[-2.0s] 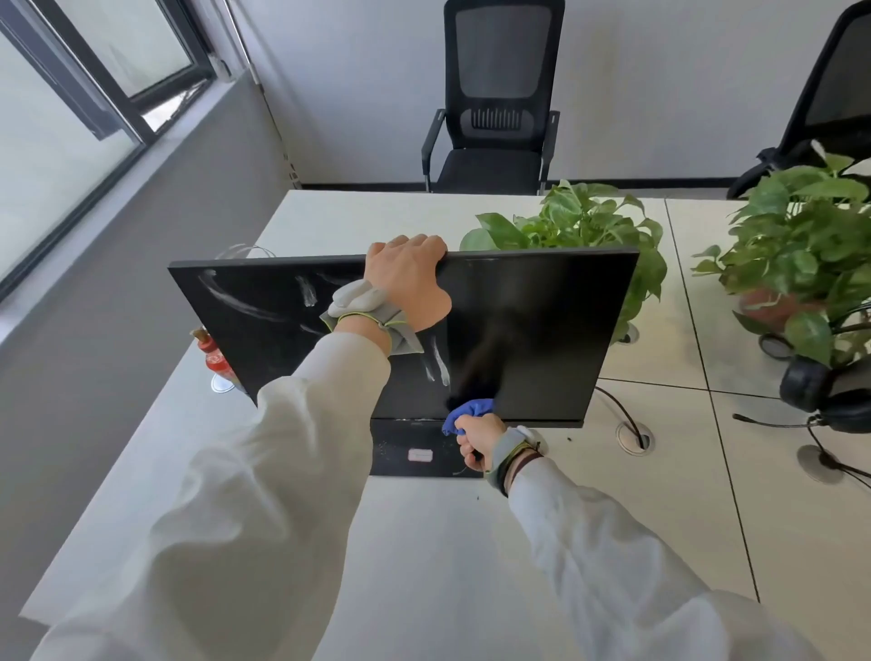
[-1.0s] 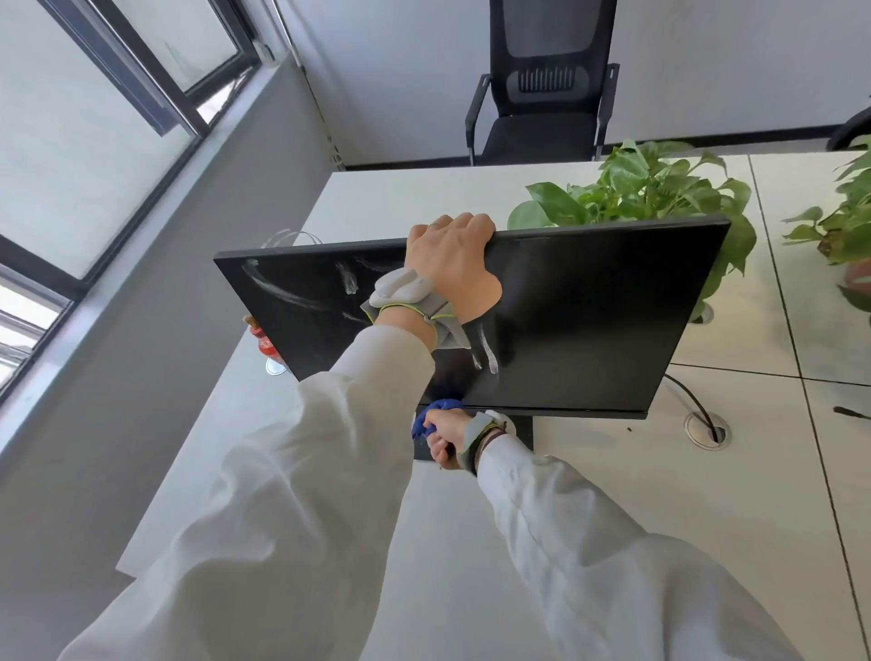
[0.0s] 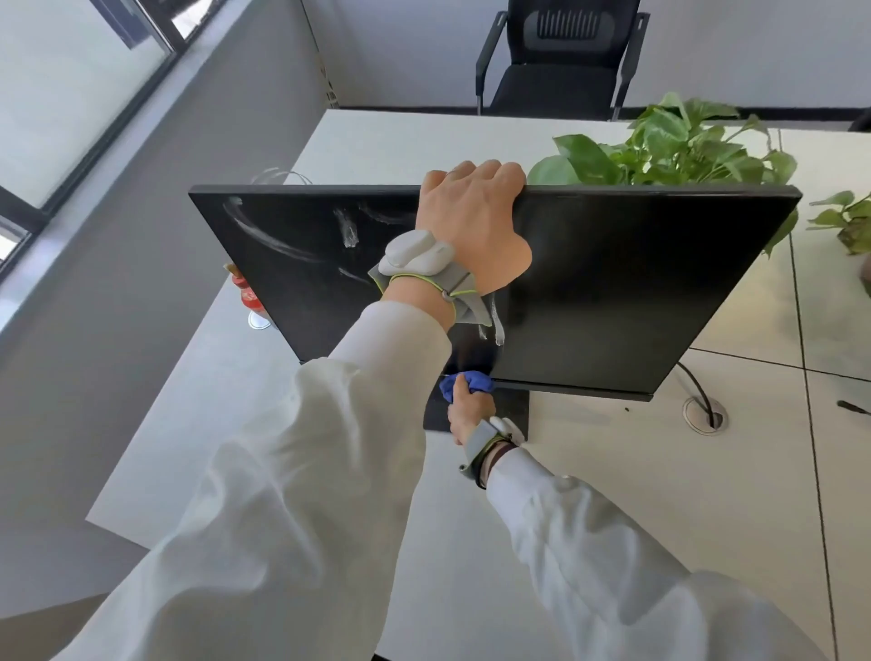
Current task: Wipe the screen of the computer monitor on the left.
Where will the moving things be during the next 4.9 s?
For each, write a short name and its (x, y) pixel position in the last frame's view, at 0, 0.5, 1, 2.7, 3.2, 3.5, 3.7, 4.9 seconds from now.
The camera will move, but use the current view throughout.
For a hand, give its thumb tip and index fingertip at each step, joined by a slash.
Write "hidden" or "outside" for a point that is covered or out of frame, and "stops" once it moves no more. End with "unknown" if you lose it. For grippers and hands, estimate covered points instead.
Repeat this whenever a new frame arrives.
blue cleaning cloth: (465, 384) (443, 390) (516, 386) (439, 380) (467, 378) (477, 381) (430, 369) (519, 377)
left hand: (497, 233)/(506, 199) (499, 231)/(514, 200) (496, 228)/(511, 201) (497, 233)/(501, 208) (498, 236)/(513, 196) (460, 219)/(483, 169) (397, 204)/(428, 185) (406, 226)/(415, 195)
right hand: (455, 377)/(444, 402) (432, 392)/(433, 416) (507, 388)/(505, 403) (428, 381)/(430, 390) (460, 377)/(464, 389) (469, 374)/(468, 395) (424, 362)/(421, 386) (512, 371)/(507, 391)

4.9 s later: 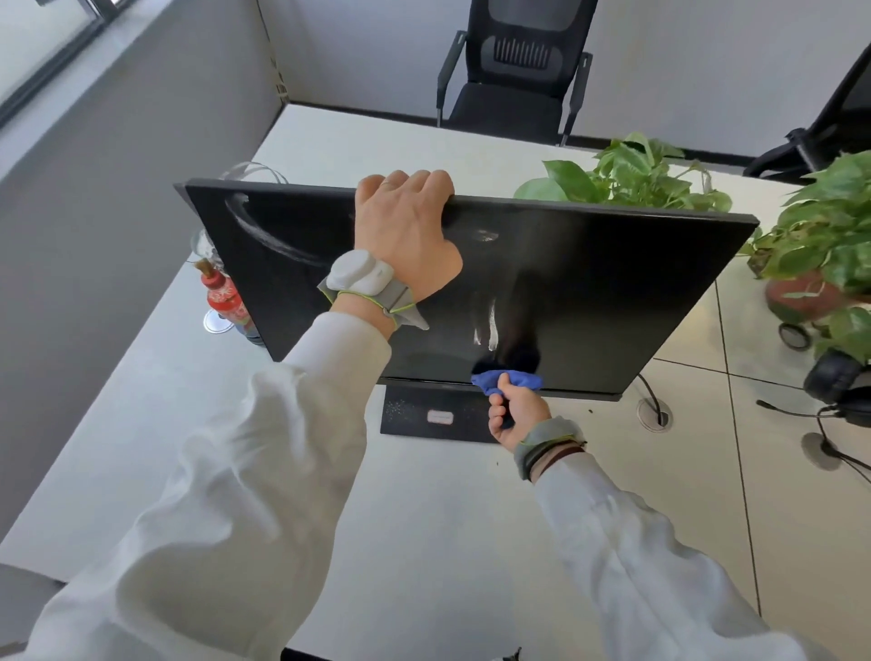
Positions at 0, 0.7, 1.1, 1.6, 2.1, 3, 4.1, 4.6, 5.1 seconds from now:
blue cleaning cloth: (505, 382) (491, 367) (497, 334) (491, 348) (492, 369) (502, 300) (495, 354) (513, 270) (525, 240)
right hand: (497, 376)/(495, 395) (486, 365)/(481, 388) (490, 333)/(487, 356) (486, 343)/(484, 365) (484, 366)/(480, 382) (490, 296)/(486, 321) (486, 358)/(490, 366) (503, 276)/(505, 288) (510, 245)/(516, 256)

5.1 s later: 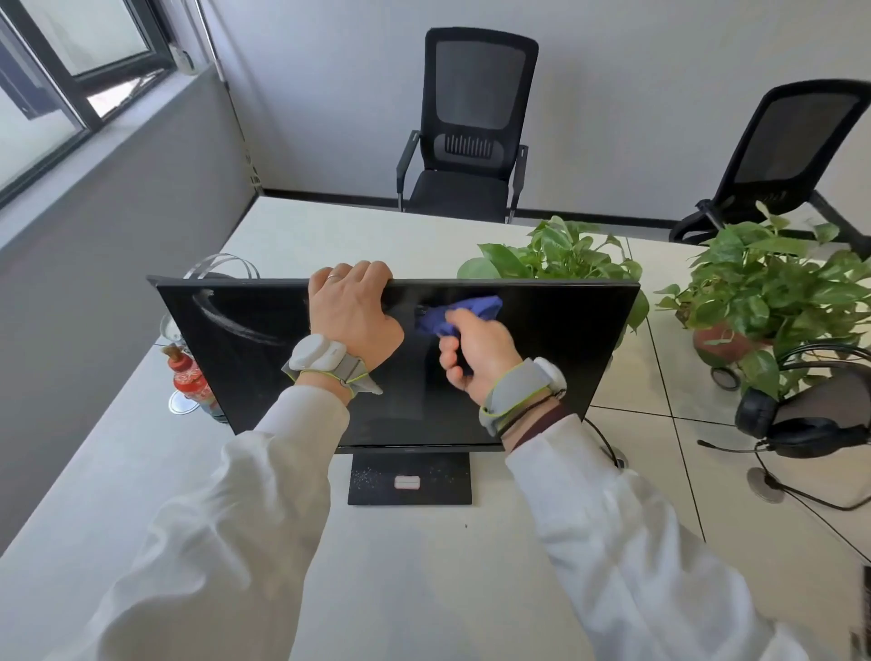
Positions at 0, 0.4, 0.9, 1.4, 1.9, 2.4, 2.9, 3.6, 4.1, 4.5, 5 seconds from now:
blue cleaning cloth: (459, 315) (486, 261) (459, 382) (498, 275) (479, 291) (449, 311) (441, 289) (447, 296) (431, 373) (437, 313) (434, 382)
right hand: (447, 320)/(451, 329) (477, 260)/(480, 291) (452, 386)/(450, 398) (491, 276)/(502, 302) (467, 294)/(468, 313) (439, 309)/(435, 340) (430, 284)/(423, 314) (434, 287)/(429, 321) (420, 365)/(422, 393) (423, 309)/(426, 338) (423, 378)/(423, 409)

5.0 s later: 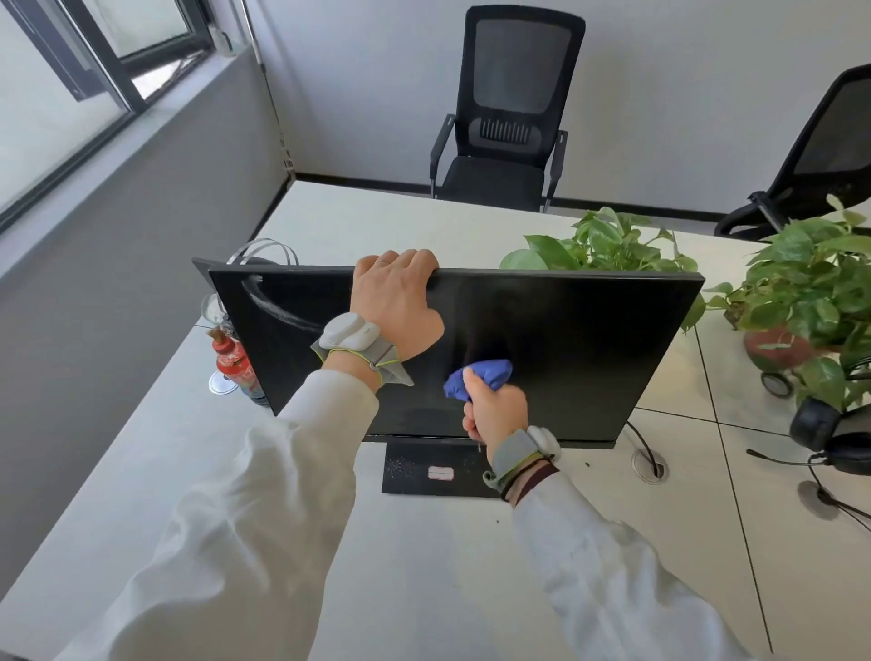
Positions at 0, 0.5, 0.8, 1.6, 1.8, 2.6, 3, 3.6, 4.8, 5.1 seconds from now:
blue cleaning cloth: (478, 377) (475, 351) (466, 418) (522, 458) (525, 448) (442, 450) (406, 462) (448, 435) (451, 386) (451, 404)
left hand: (418, 309)/(425, 279) (414, 308)/(423, 277) (412, 310)/(422, 277) (416, 310)/(424, 280) (415, 313)/(423, 282) (413, 313)/(422, 281) (411, 303)/(428, 272) (396, 272)/(381, 288) (385, 279)/(378, 287) (384, 281)/(378, 285)
right hand: (466, 372)/(466, 404) (463, 343)/(468, 371) (452, 415)/(464, 434) (524, 448)/(510, 458) (528, 439)/(516, 456) (433, 442)/(439, 458) (395, 461)/(398, 472) (434, 445)/(444, 454) (438, 403)/(454, 408) (436, 420)/(452, 424)

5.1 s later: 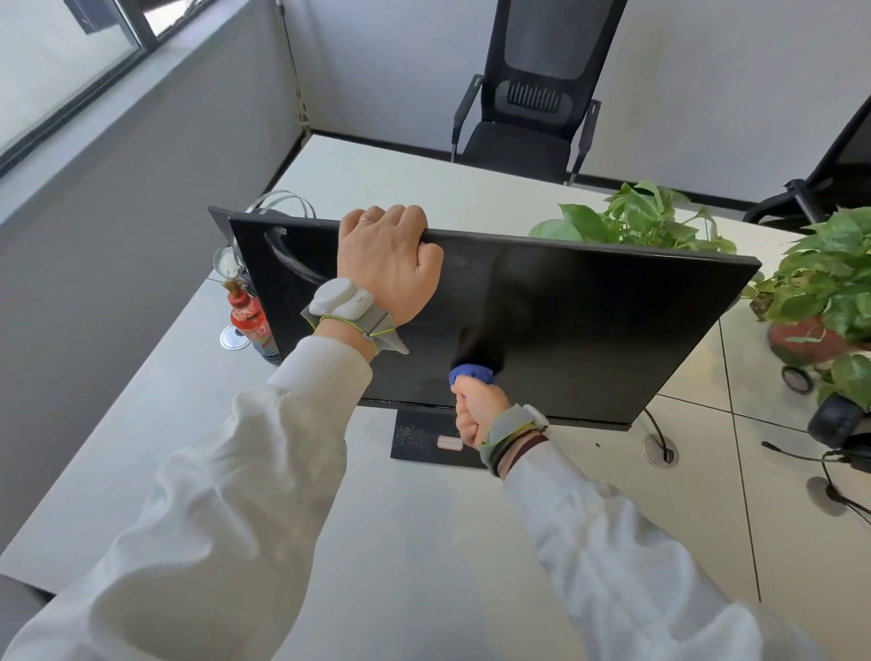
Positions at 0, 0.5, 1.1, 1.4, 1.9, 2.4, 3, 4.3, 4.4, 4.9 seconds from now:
blue cleaning cloth: (471, 375) (476, 330) (478, 314) (482, 291) (481, 290) (472, 319) (469, 329) (581, 253) (606, 257) (488, 210)
right hand: (454, 390)/(471, 395) (458, 349)/(475, 356) (456, 332)/(475, 339) (459, 309)/(482, 316) (457, 309)/(477, 314) (450, 338)/(471, 345) (458, 309)/(463, 354) (583, 229)/(560, 277) (600, 240)/(587, 287) (480, 213)/(501, 209)

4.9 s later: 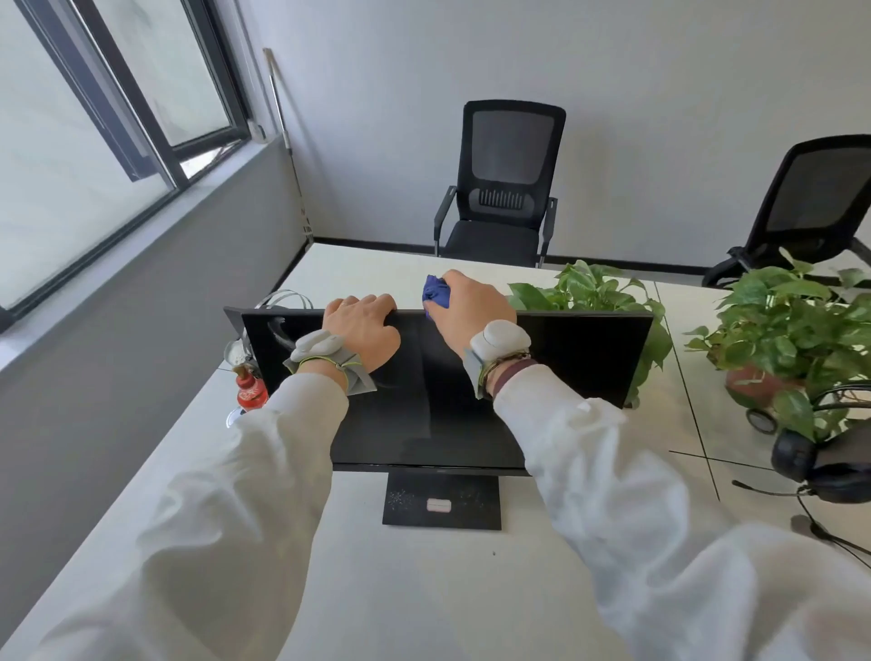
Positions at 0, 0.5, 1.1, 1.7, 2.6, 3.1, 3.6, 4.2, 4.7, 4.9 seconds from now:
blue cleaning cloth: (435, 292) (576, 300) (453, 302) (641, 304) (637, 346) (597, 453) (558, 457) (517, 470) (470, 467) (443, 471)
right hand: (428, 294)/(447, 290) (568, 304)/(582, 297) (452, 314)/(466, 295) (630, 315)/(644, 298) (626, 347)/(644, 339) (590, 458)/(605, 457) (550, 457)/(558, 467) (512, 475)/(522, 473) (472, 475)/(476, 475) (450, 478)/(454, 478)

